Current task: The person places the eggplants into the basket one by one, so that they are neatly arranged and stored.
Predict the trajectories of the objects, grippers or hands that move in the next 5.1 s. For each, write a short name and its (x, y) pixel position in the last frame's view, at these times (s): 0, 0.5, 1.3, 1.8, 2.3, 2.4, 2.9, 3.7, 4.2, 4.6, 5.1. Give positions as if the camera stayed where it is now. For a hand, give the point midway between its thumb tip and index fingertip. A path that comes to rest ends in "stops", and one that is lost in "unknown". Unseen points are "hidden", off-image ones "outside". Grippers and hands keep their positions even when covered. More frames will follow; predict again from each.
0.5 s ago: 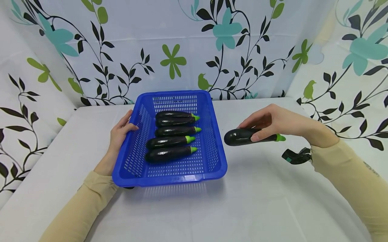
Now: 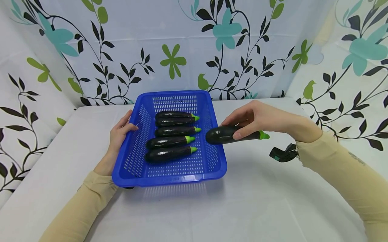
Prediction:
dark purple eggplant with green stem: (235, 134) (213, 137) (176, 137) (163, 140) (160, 147) (160, 149) (163, 159) (166, 173) stops
right hand: (225, 131) (204, 133) (163, 133) (148, 135) (146, 143) (146, 145) (149, 155) (156, 168) (158, 169) (157, 167) (152, 158)

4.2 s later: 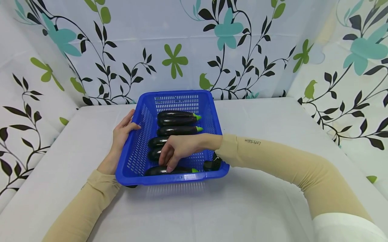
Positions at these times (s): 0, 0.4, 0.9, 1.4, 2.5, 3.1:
right hand: (161, 168) (160, 166) (155, 156) (165, 144) (211, 130) (237, 131)

